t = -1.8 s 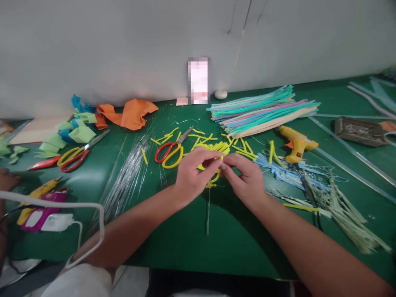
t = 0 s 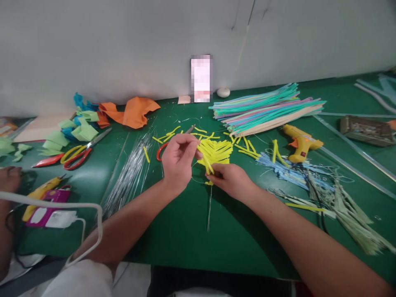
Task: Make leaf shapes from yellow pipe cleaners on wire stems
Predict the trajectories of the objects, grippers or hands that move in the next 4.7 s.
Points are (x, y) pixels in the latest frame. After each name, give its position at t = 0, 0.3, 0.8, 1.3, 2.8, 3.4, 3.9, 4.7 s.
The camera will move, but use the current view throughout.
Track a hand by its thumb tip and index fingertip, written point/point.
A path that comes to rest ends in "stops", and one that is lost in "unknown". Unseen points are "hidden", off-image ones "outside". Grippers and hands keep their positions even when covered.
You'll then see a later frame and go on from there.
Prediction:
long yellow pipe cleaner: (207, 163) (211, 165) stops
left hand: (196, 143)/(198, 143) (207, 150)/(209, 150) (208, 155)/(211, 155) (210, 172)/(216, 164) (211, 167)/(210, 167) (212, 170)/(212, 169) (209, 170)/(210, 168) (210, 170)/(208, 170)
right hand: (209, 177)/(216, 181) (210, 178)/(216, 182) (211, 173)/(212, 180) (214, 173)/(209, 175) (222, 164)/(222, 163) (218, 170)/(217, 170) (219, 172)/(216, 169) (216, 170)/(213, 170)

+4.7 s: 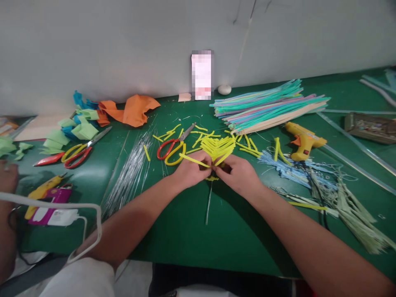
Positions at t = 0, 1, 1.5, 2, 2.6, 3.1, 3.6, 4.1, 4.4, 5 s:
yellow pipe cleaner leaf on wire stem: (217, 149) (217, 149) (217, 147) (218, 147) (217, 138) (224, 140) stops
long yellow pipe cleaner: (213, 166) (215, 166) (215, 157) (216, 157) (213, 155) (219, 157) (221, 159) (219, 158) stops
left hand: (211, 169)/(209, 169) (208, 167)/(206, 168) (206, 153)/(204, 152) (204, 149)/(201, 150) (197, 148)/(191, 149) (206, 152)/(197, 150) (218, 157)/(211, 154) (210, 152)/(209, 154) stops
right hand: (217, 168)/(215, 168) (226, 169)/(225, 169) (225, 160)/(222, 162) (226, 159)/(225, 159) (220, 160)/(219, 158) (221, 159)/(221, 157) (223, 159)/(225, 159) (223, 159)/(222, 158) (231, 154)/(222, 157) (227, 161)/(221, 158)

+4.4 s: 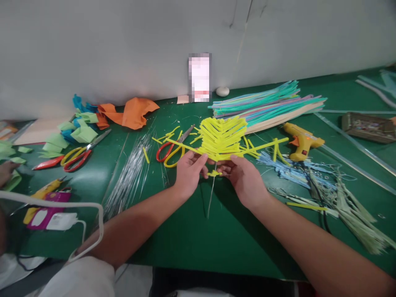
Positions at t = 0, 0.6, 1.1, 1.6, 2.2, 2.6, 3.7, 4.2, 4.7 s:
yellow pipe cleaner leaf on wire stem: (222, 139) (222, 141) (222, 140) (224, 139) (224, 140) (227, 139) (229, 140) (230, 138) (235, 137)
long yellow pipe cleaner: (217, 158) (215, 161) (216, 160) (218, 158) (218, 158) (220, 159) (222, 158) (222, 159) (226, 159)
left hand: (209, 154)/(207, 156) (210, 155)/(207, 155) (213, 157)/(210, 160) (213, 156)/(212, 161) (218, 157)/(213, 160) (220, 160)/(218, 157) (201, 145)/(200, 145) (201, 145)/(191, 149) (206, 149)/(202, 143)
right hand: (229, 155)/(221, 158) (226, 163)/(220, 160) (225, 161)/(222, 160) (221, 159)/(220, 162) (217, 161)/(218, 161) (220, 160)/(220, 159) (221, 159)/(221, 162) (220, 161)/(221, 165) (224, 159)/(225, 162)

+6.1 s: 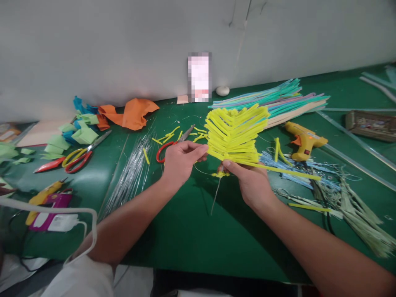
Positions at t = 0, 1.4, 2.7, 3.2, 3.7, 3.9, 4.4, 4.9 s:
yellow pipe cleaner leaf on wire stem: (233, 136) (219, 130) stops
long yellow pipe cleaner: (225, 159) (223, 151) (225, 152) (226, 152) (227, 150) (227, 150) (225, 152) (224, 153)
left hand: (208, 145)/(205, 151) (196, 140)/(195, 145) (203, 146)/(202, 150) stops
right hand: (222, 161)/(223, 167) (242, 150)/(241, 158) (244, 145)/(251, 146) (246, 145)/(253, 141) (247, 145)/(254, 141) (246, 143)/(251, 137) (240, 144)/(246, 147) (241, 144)/(244, 150)

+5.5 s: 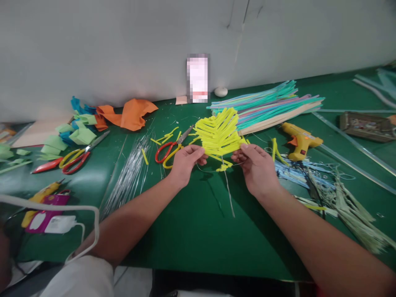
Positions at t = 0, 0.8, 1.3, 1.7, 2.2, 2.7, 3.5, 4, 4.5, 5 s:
yellow pipe cleaner leaf on wire stem: (220, 134) (208, 154) (223, 152) stops
scissors with red and yellow handles: (173, 148) (173, 148) (173, 148) (173, 148) (173, 148) (177, 146) (190, 219) (193, 207) (193, 205) (190, 204)
left hand: (205, 149)/(203, 153) (227, 170)/(226, 170) (207, 160)/(206, 149) (208, 167)/(213, 166) (198, 156)/(201, 153) (175, 153)/(172, 147) (198, 218)/(200, 219) (204, 202)/(201, 210) (206, 205)/(197, 211) (205, 206)/(193, 214)
right hand: (245, 142)/(244, 150) (221, 160)/(223, 161) (236, 154)/(243, 158) (222, 173)/(222, 169) (225, 168)/(221, 166) (223, 166)/(219, 164) (222, 164)/(220, 165) (224, 166)/(221, 166) stops

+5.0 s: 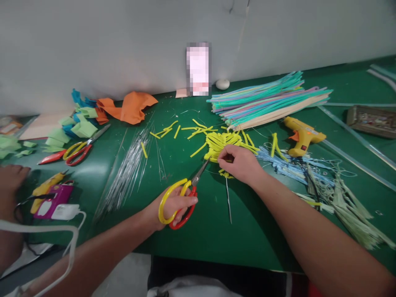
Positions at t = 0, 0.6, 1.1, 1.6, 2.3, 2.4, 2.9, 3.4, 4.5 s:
scissors with red and yellow handles: (184, 196) (176, 184) (171, 145) (173, 151) stops
left hand: (200, 199)/(189, 207) (191, 183)/(180, 194) (170, 154)/(164, 146) (179, 154)/(173, 147) (197, 146)/(192, 147) (212, 159)/(205, 157) (217, 168)/(213, 172) (211, 163)/(210, 163) (213, 159)/(215, 161)
right hand: (221, 162)/(221, 163) (221, 161)/(219, 161) (220, 158)/(217, 158) (216, 159)/(213, 161) (244, 147)/(244, 150) (247, 149)/(248, 155) (244, 153)/(243, 160) (236, 152)/(233, 152) (231, 154)/(232, 162)

